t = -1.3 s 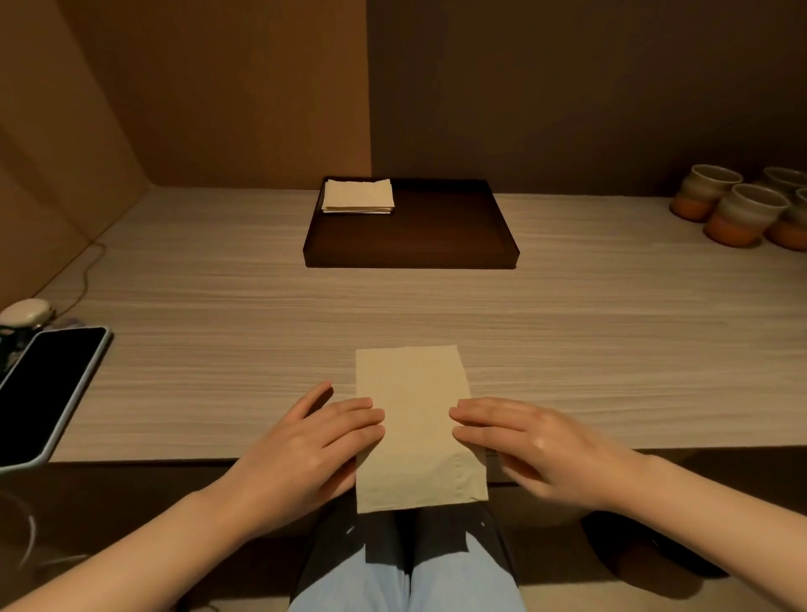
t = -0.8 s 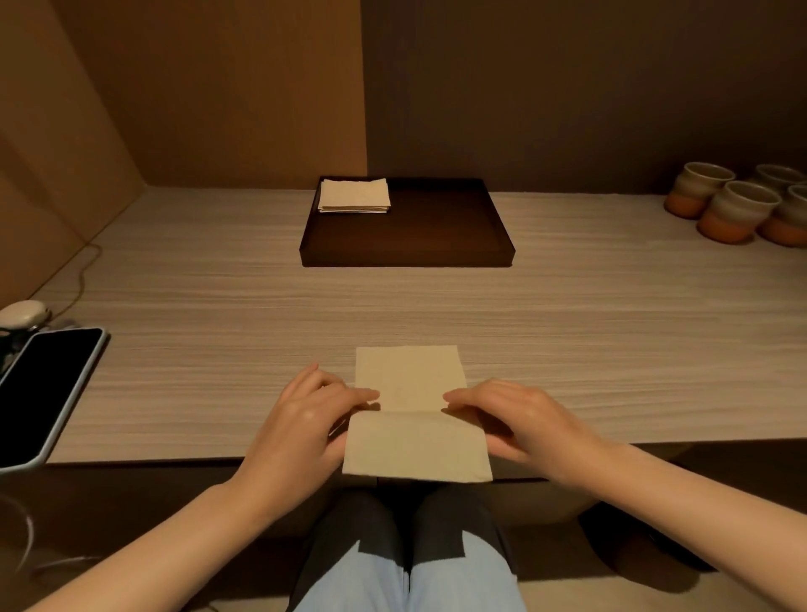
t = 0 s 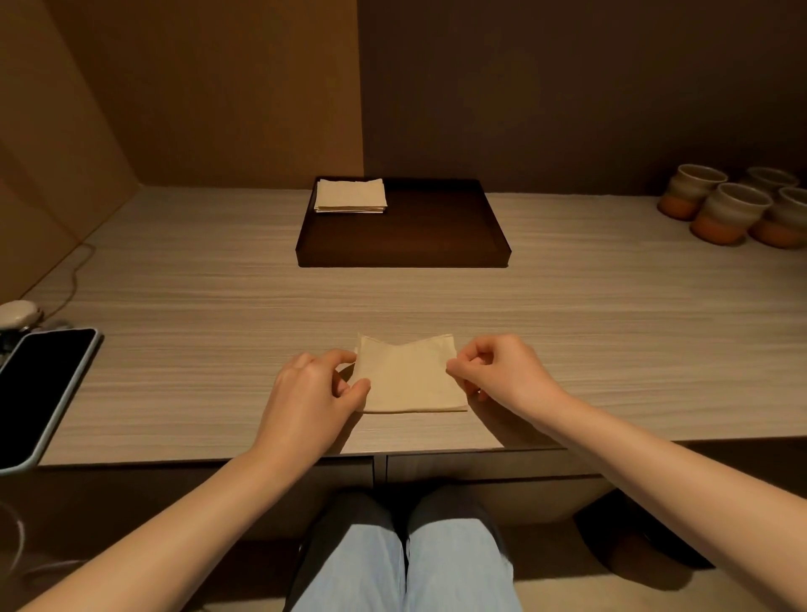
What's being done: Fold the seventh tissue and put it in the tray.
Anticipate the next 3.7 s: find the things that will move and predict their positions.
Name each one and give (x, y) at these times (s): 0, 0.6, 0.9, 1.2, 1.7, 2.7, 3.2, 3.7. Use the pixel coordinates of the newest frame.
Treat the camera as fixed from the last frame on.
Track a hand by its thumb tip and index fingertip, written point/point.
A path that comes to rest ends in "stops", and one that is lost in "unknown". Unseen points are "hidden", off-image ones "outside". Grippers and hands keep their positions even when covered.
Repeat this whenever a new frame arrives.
beige paper tissue: (410, 376) (409, 374) (409, 380) (409, 409) (396, 330) (352, 182) stops
left hand: (371, 375)/(358, 343) (399, 432)/(403, 373) (402, 462)/(406, 393) (368, 479)/(401, 420) (364, 318)/(379, 315) (320, 192)/(330, 189) (333, 204)/(326, 213) (331, 192)/(322, 190)
right hand: (451, 365)/(457, 375) (461, 361)/(462, 357) (413, 443)/(416, 393) (447, 466)/(423, 434) (432, 316)/(424, 311) (380, 204)/(374, 193) (379, 214)/(376, 203) (387, 208)/(385, 180)

